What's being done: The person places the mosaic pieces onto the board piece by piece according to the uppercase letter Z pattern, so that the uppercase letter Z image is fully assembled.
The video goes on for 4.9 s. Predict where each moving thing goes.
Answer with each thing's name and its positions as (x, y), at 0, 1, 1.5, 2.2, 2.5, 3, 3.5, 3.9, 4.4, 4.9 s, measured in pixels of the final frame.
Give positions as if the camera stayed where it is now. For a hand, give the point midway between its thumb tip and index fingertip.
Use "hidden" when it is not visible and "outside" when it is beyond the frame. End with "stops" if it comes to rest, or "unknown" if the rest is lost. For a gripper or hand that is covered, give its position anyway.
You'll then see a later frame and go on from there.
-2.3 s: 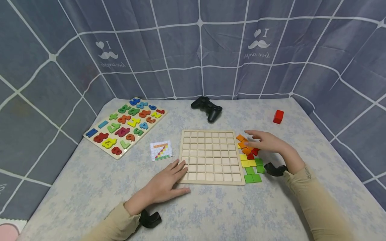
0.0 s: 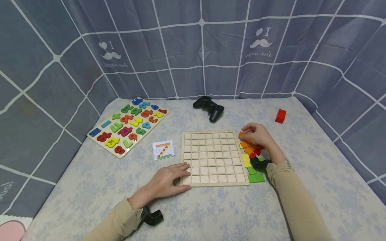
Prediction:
orange square tile: (242, 135) (195, 142) stops
orange square tile: (244, 145) (244, 145) (244, 145) (244, 145) (245, 144) (245, 143) (245, 143) (244, 140) (210, 137) (202, 141)
right hand: (239, 134) (193, 138) (213, 132) (239, 138) (241, 139) (242, 141) (242, 142) (241, 141) (209, 134) (199, 138)

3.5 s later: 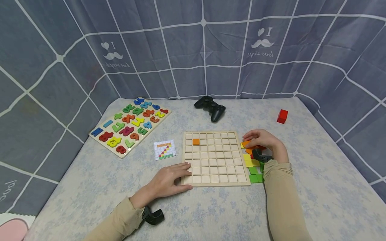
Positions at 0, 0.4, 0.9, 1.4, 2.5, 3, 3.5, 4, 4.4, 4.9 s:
orange square tile: (246, 143) (245, 140) (211, 137) (203, 141) stops
orange square tile: (250, 142) (250, 142) (250, 142) (250, 142) (250, 142) (250, 142) (250, 142) (249, 141) (251, 141) (230, 133)
right hand: (243, 142) (242, 141) (210, 134) (200, 138) (228, 130) (242, 131) (245, 135) (247, 139) (247, 140) (229, 132)

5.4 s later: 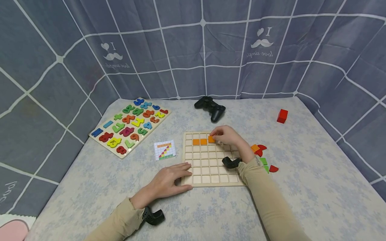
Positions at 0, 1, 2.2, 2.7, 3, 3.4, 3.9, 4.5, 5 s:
orange square tile: (255, 147) (255, 147) (255, 147) (255, 147) (256, 146) (247, 138) (223, 136) (218, 141) (218, 141)
right hand: (210, 136) (234, 137) (252, 143) (251, 145) (253, 146) (245, 139) (220, 134) (219, 138) (240, 138)

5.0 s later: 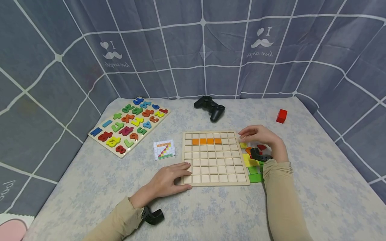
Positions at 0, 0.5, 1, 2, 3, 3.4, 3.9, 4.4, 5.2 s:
orange square tile: (249, 151) (249, 151) (249, 151) (251, 150) (225, 141) stops
right hand: (239, 138) (247, 142) (248, 145) (248, 149) (224, 138) (230, 137) (240, 139) (242, 142) (243, 143)

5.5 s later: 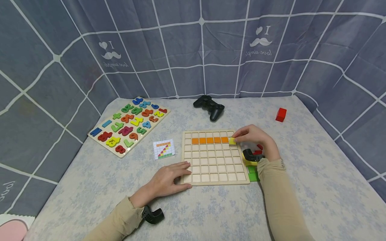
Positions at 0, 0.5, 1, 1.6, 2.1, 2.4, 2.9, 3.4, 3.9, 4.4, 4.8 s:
yellow square tile: (232, 141) (227, 146) stops
yellow square tile: (246, 156) (246, 156) (246, 156) (246, 156) (246, 156) (246, 156) (246, 156) (245, 152) (221, 153) stops
right hand: (232, 139) (225, 144) (227, 144) (240, 144) (243, 150) (243, 152) (243, 154) (243, 152) (219, 150) (219, 150) (230, 148)

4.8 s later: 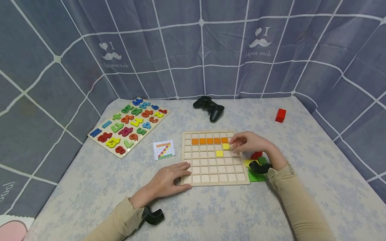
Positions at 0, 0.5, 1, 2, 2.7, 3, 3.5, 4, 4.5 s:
yellow square tile: (247, 163) (247, 163) (248, 163) (248, 163) (226, 156) (213, 159) stops
right hand: (230, 149) (242, 148) (245, 160) (245, 163) (225, 155) (211, 158) (222, 156) (246, 156) (254, 160)

